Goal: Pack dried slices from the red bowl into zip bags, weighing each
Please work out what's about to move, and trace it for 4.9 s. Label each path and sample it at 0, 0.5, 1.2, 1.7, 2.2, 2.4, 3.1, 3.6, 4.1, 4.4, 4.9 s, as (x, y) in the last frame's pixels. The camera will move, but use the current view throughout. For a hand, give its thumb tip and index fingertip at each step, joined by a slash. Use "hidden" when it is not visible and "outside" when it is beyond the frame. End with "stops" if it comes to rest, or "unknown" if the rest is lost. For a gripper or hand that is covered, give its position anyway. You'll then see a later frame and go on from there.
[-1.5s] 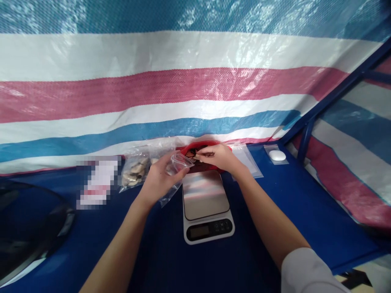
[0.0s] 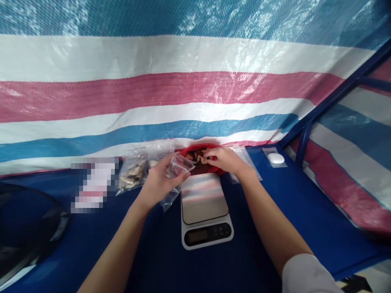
clear zip bag: (176, 177) (176, 176) (177, 177) (183, 179) (184, 180) (184, 178) (178, 175) stops
dried slice: hidden hidden (199, 158) (193, 163) hidden hidden hidden hidden hidden hidden hidden
left hand: (188, 173)/(183, 155) (189, 173)/(184, 156) (190, 173)/(185, 156) (195, 178)/(192, 159) (197, 180)/(194, 159) (195, 178)/(192, 158) (188, 174)/(184, 157) stops
right hand: (209, 159)/(202, 160) (204, 161)/(199, 163) (201, 160)/(198, 160) (196, 165)/(192, 164) (190, 174)/(187, 178) (194, 168)/(188, 165) (213, 158)/(209, 158) (209, 158)/(205, 154) (205, 158)/(204, 156) (201, 161)/(201, 158) (201, 161)/(200, 160)

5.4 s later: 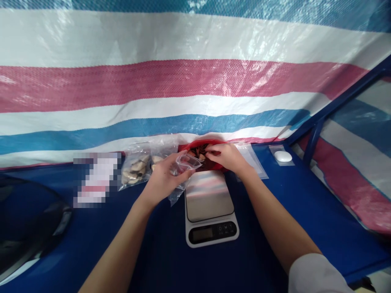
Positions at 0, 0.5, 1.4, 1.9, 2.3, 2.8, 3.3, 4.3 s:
dried slice: (204, 154) (193, 163) hidden hidden hidden hidden hidden hidden
dried slice: hidden hidden hidden hidden hidden (208, 156) (208, 156) (192, 166)
left hand: (194, 170)/(190, 153) (200, 176)/(199, 160) (193, 169)/(188, 152) (191, 169)/(188, 154) (191, 169)/(188, 153) (194, 169)/(191, 155) (193, 168)/(190, 154) (200, 177)/(198, 155)
right hand: (208, 154)/(204, 153) (198, 166)/(192, 164) (215, 153)/(208, 151) (213, 152)/(205, 147) (212, 154)/(206, 154) (210, 156)/(207, 157) (211, 158)/(206, 158) (198, 168)/(190, 171)

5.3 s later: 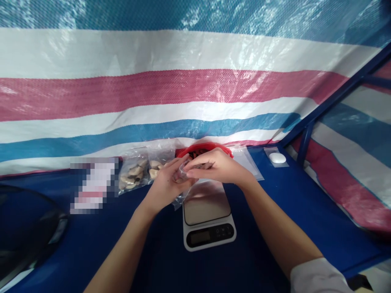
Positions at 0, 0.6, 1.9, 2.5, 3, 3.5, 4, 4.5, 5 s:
clear zip bag: (185, 179) (202, 181) (204, 185) (204, 185) (204, 185) (207, 191) (206, 194) (205, 195) (203, 201)
left hand: (198, 179)/(195, 158) (205, 185)/(201, 160) (173, 204)/(172, 187) (174, 204)/(173, 186) (174, 204)/(173, 187) (194, 201)/(194, 184) (206, 206)/(202, 179) (211, 198)/(205, 167) (207, 182)/(209, 177)
right hand: (188, 175)/(184, 174) (211, 169)/(207, 165) (240, 186)/(235, 179) (237, 188)/(231, 177) (237, 188)/(231, 177) (230, 184)/(227, 178) (220, 187)/(217, 182) (217, 187)/(211, 180) (215, 180)/(208, 180)

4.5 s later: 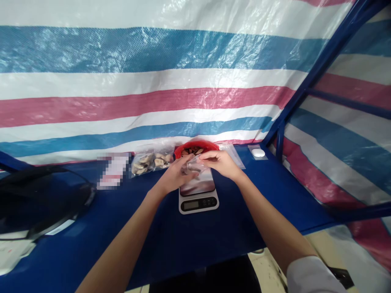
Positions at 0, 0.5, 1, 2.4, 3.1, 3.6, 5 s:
left hand: (198, 174)/(195, 154) (193, 160)/(197, 161) (192, 155)/(193, 157) (188, 154)/(189, 161) (186, 158)/(185, 160) stops
right hand: (199, 163)/(197, 160) (198, 158)/(194, 158) (205, 155)/(202, 153) (204, 153)/(202, 157) (205, 154)/(205, 158) (203, 157)/(202, 160) (201, 158)/(201, 163)

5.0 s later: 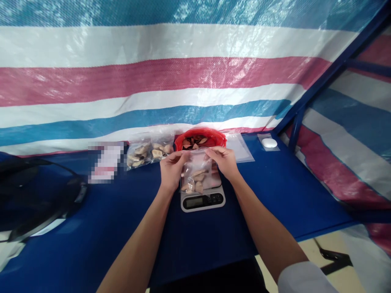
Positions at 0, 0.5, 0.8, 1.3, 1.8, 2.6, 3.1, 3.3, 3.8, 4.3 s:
left hand: (189, 153)/(189, 154) (192, 155)/(191, 155) (192, 155)/(190, 155) (191, 154)/(191, 155) (192, 155)/(191, 156) (197, 151)/(194, 151) (200, 152)/(197, 152) (199, 150)/(197, 151) stops

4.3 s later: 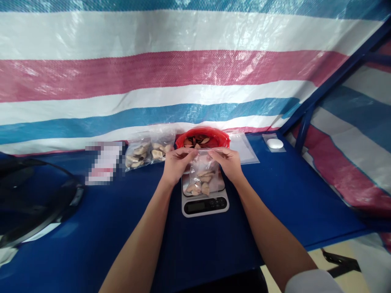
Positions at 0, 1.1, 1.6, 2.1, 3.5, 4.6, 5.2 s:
clear zip bag: (200, 173) (203, 174) (204, 174) (201, 174) (201, 174) (191, 170) (160, 142)
left hand: (199, 152)/(197, 152) (200, 154)/(199, 154) (198, 153)/(197, 155) (201, 154)/(199, 153) (197, 154)/(196, 155) (182, 150)/(184, 153) (152, 158)/(149, 145)
right hand: (209, 152)/(209, 154) (209, 153)/(208, 154) (210, 153)/(209, 155) (212, 151)/(210, 155) (211, 150)/(209, 155) (202, 158)/(200, 154) (171, 137)/(173, 136)

